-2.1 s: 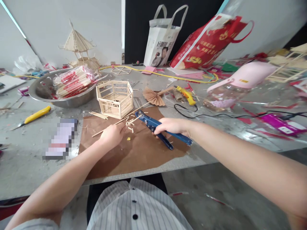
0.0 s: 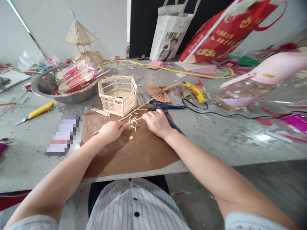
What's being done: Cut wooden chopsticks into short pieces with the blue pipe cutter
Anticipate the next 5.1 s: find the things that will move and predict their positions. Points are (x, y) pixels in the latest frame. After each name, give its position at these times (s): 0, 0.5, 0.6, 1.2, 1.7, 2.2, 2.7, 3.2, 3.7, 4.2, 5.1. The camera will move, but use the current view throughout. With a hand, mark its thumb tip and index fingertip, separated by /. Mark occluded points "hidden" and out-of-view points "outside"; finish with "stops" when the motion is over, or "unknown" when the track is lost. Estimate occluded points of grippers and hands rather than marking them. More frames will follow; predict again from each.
wooden chopstick: (126, 124) (127, 123) (127, 123) (114, 129) (119, 132) (121, 133) (111, 133) (111, 136) (116, 131) (110, 124) (103, 113)
left hand: (127, 125)/(123, 129) (128, 125)/(124, 130) (128, 124)/(123, 130) (133, 131)/(130, 131) (135, 136)/(134, 138) (137, 136)/(137, 139) (129, 135)/(129, 133) (129, 136)/(129, 134) (133, 133)/(134, 134) (126, 126)/(130, 124) (113, 120)/(117, 120)
right hand: (144, 118)/(145, 119) (145, 117)/(145, 119) (145, 116)/(146, 119) (137, 131)/(138, 133) (136, 134)/(139, 141) (138, 133)/(141, 142) (137, 133)/(138, 135) (136, 132)/(138, 134) (137, 132)/(137, 136) (142, 120)/(140, 112) (141, 122)/(139, 120)

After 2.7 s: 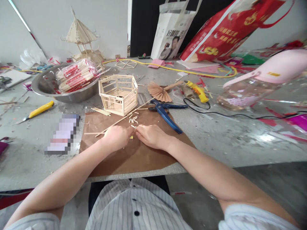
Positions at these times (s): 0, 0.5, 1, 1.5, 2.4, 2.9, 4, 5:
wooden chopstick: (111, 133) (111, 136) (116, 131) (110, 123) (104, 112) (98, 111) (99, 105) (99, 105)
left hand: (129, 135)/(129, 133) (129, 136)/(129, 134) (133, 133)/(134, 134) (126, 126)/(131, 124) (113, 120)/(117, 120) (97, 111)/(101, 108) (90, 73)/(84, 69) (95, 75)/(94, 70)
right hand: (137, 133)/(138, 134) (137, 132)/(138, 133) (138, 132)/(137, 136) (143, 120)/(140, 111) (142, 122)/(139, 120) stops

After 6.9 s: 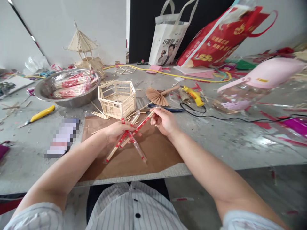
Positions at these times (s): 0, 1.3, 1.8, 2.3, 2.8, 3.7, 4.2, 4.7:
wooden chopstick: hidden hidden hidden hidden hidden (138, 127) (158, 105) (153, 114)
wooden chopstick: hidden hidden hidden hidden hidden (133, 126) (156, 103) (148, 113)
red and clear chopstick wrapper: (130, 135) (122, 132) (120, 134) (125, 131) (132, 130) (128, 132) (115, 109) (89, 97)
chopstick pair in red-printed sleeve: (134, 141) (163, 150) (168, 110) (152, 105) stops
left hand: (135, 130)/(141, 128) (137, 117)/(138, 120) (134, 120)/(138, 124) (136, 123)/(135, 126) (140, 129)/(140, 135) (141, 128)/(140, 137) (121, 109)/(121, 116) (90, 101)/(91, 106)
right hand: (157, 109)/(153, 111) (141, 126)/(146, 130) (197, 98)/(186, 98) (156, 109)/(151, 112) (152, 113)/(150, 115) (154, 111)/(148, 113) (190, 95)/(180, 100) (176, 97)/(168, 102)

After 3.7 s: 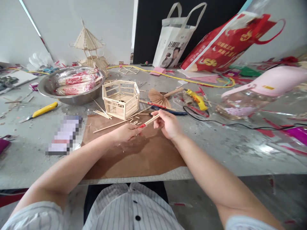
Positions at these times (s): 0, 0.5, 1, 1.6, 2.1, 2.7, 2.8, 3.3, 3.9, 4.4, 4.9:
blue pipe cutter: (164, 111) (164, 111) (164, 111) (164, 111) (164, 111) (164, 111) (164, 111) (164, 111) (164, 111) (164, 111) (165, 120)
wooden chopstick: (141, 127) (161, 106) (156, 115) (146, 124) (145, 124) (140, 126) (140, 126) (132, 129) (132, 130) (134, 129) (130, 127)
wooden chopstick: (141, 126) (162, 104) (154, 114) (146, 123) (145, 124) (140, 125) (140, 125) (133, 120) (122, 120) stops
red and clear chopstick wrapper: (132, 132) (121, 108) (93, 95) (97, 98) (103, 103) stops
left hand: (145, 129)/(142, 137) (126, 109)/(125, 115) (93, 98)/(93, 104) (94, 102)/(90, 95) (113, 115)/(112, 115) (112, 115)/(114, 109) (112, 115)/(114, 108) (123, 116)/(120, 118) (123, 122)/(121, 123) (139, 129)/(134, 131) (130, 131)/(129, 133)
right hand: (159, 112)/(151, 114) (195, 98)/(185, 102) (181, 100)/(172, 104) (166, 106)/(160, 110) (165, 106)/(158, 111) (159, 110)/(153, 114) (158, 110)/(153, 113) (151, 117)/(148, 115) (151, 118)/(151, 113) (152, 118)/(151, 114) (162, 119)/(167, 120)

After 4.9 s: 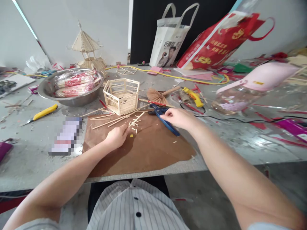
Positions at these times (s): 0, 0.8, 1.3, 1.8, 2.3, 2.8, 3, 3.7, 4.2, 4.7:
blue pipe cutter: (164, 118) (173, 107) (149, 117) (165, 120) (165, 132) (160, 136) (159, 137) (160, 137) (158, 137) (157, 138)
wooden chopstick: (130, 125) (123, 116) (131, 119) (127, 124) (130, 128) (133, 133) (133, 134) stops
left hand: (131, 129)/(130, 132) (125, 121)/(127, 124) (132, 125)/(132, 132) (125, 128)/(127, 130) (128, 133)/(128, 136) (131, 136)/(129, 141) (131, 137)/(130, 141) (131, 136)/(130, 140) (131, 137)/(128, 139) (130, 138)/(127, 140)
right hand: (161, 116)/(166, 117) (173, 118)/(170, 114) (145, 131)/(142, 119) (160, 124)/(160, 127) (164, 139)/(169, 137) (161, 143)/(165, 143) (161, 143)/(164, 145) (158, 141)/(159, 141) stops

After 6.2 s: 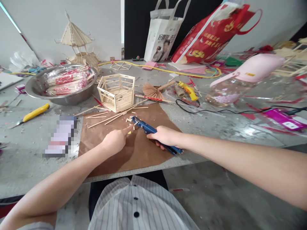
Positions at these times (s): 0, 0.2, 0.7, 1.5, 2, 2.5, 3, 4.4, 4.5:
left hand: (125, 135)/(129, 127) (125, 135)/(129, 126) (125, 134)/(129, 125) (127, 133)/(131, 133) (129, 133)/(131, 136) (129, 134)/(131, 132) (127, 135)/(129, 127) stops
right hand: (148, 137)/(155, 142) (149, 137)/(156, 143) (149, 138)/(155, 143) (153, 141)/(154, 143) (153, 143)/(156, 146) (152, 141)/(154, 145) (150, 140)/(153, 143) stops

